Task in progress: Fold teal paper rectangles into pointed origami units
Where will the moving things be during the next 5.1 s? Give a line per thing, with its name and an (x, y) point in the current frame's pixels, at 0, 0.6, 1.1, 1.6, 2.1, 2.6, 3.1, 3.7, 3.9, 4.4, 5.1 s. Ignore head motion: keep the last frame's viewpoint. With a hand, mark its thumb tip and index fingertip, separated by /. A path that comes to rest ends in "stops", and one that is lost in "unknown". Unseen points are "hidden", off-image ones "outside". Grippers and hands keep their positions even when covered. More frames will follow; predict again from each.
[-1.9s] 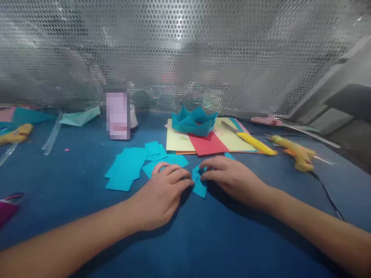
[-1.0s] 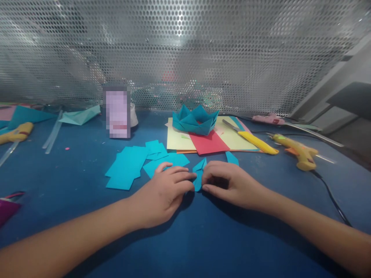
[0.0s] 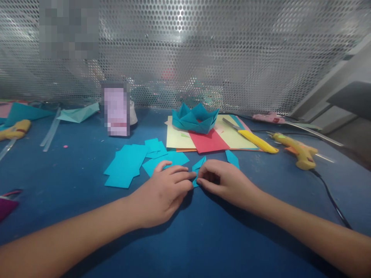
left hand: (184, 190)/(194, 194) (183, 191)/(199, 192) (184, 191)/(199, 192) (184, 191)/(200, 192) (184, 191)/(200, 185) (184, 191)/(203, 185) (184, 192)/(204, 187) (184, 192)/(202, 186) (185, 191)/(202, 186) (183, 191)/(197, 187) (184, 193)/(196, 193)
right hand: (201, 180)/(202, 183) (202, 180)/(202, 182) (204, 179)/(203, 172) (206, 179)/(202, 174) (211, 174)/(204, 176) (209, 181)/(201, 184) (217, 181)/(210, 188) (210, 182)/(204, 182) (208, 178)/(203, 180) (202, 175)/(203, 178) (200, 175)/(202, 177)

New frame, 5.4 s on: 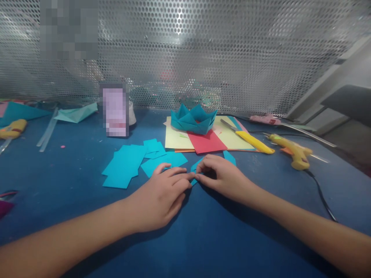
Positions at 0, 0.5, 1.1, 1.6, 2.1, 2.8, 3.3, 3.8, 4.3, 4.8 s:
teal paper origami unit: (195, 171) (195, 171) (195, 171) (195, 171) (196, 173) (196, 172) (197, 174) (198, 179) stops
left hand: (182, 193)/(193, 192) (183, 193)/(195, 193) (184, 193)/(199, 192) (183, 193)/(199, 190) (183, 195)/(198, 190) (183, 195)/(198, 191) (184, 195)/(197, 190) (188, 197)/(196, 186) (188, 197)/(194, 184) (186, 196)/(193, 184)
right hand: (196, 175)/(200, 177) (198, 175)/(199, 175) (198, 174)/(199, 176) (199, 175)/(200, 176) (204, 173)/(202, 170) (205, 168)/(188, 164) (204, 173)/(195, 170) (203, 174)/(201, 178) (201, 175)/(199, 179) (203, 176)/(198, 181)

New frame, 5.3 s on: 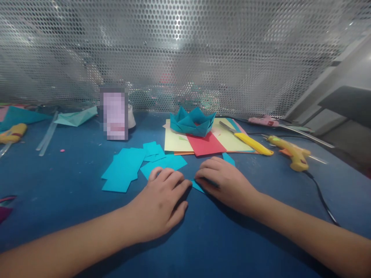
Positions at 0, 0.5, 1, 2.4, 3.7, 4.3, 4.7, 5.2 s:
right hand: (198, 178)/(197, 182) (203, 183)/(199, 184) (202, 189)/(200, 189) (202, 189)/(198, 188) (207, 186)/(201, 187) (218, 190)/(212, 194) (230, 183)/(221, 190) (216, 176)/(210, 181)

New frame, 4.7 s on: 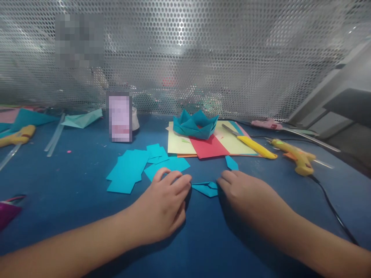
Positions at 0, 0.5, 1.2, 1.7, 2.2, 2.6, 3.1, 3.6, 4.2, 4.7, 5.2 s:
left hand: (184, 201)/(193, 192) (187, 202)/(194, 194) (187, 203)/(193, 196) (188, 201)/(193, 194) (186, 202)/(202, 186) (186, 202)/(200, 185) (184, 202)/(203, 192) (184, 203)/(204, 193) stops
right hand: (234, 186)/(225, 193) (220, 179)/(214, 184) (222, 180)/(216, 188) (218, 185)/(215, 193) (218, 186)/(214, 191) (212, 183)/(204, 184) (209, 184)/(207, 186) (212, 187)/(207, 188) (212, 188)/(207, 189) (217, 194)/(210, 193) (209, 201)/(204, 191)

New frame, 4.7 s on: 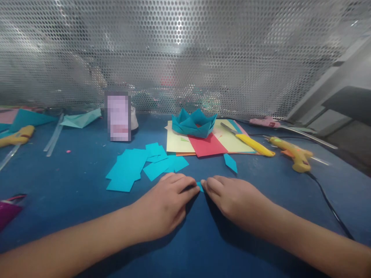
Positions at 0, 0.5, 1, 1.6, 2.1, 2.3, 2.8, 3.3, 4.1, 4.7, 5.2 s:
right hand: (214, 190)/(207, 190) (206, 198)/(201, 188) (215, 187)/(214, 192) (204, 189)/(198, 192) (207, 187)/(206, 192) (206, 190)/(207, 193) (204, 186)/(207, 190) stops

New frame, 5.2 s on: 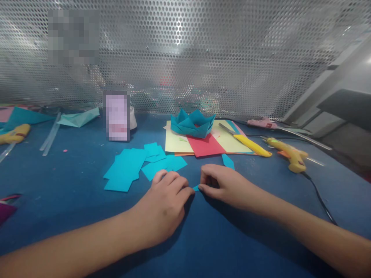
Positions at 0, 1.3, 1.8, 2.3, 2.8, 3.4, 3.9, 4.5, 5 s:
teal paper origami unit: (197, 188) (197, 188) (201, 186) (202, 186) (192, 174) (201, 169) (205, 170) (203, 169) (204, 167)
left hand: (181, 198)/(194, 194) (179, 202)/(195, 194) (179, 202)/(196, 195) (187, 203)/(198, 197) (198, 188)/(188, 177) (214, 188)/(195, 183) (209, 185)/(195, 185) (208, 180)/(195, 183) (212, 177)/(198, 181)
right hand: (202, 187)/(206, 188) (202, 187)/(209, 190) (211, 184)/(213, 184) (219, 186)/(212, 183) (198, 171)/(199, 166) (199, 175)/(208, 182) (204, 174)/(212, 183) (207, 168)/(207, 183) (208, 166)/(207, 179)

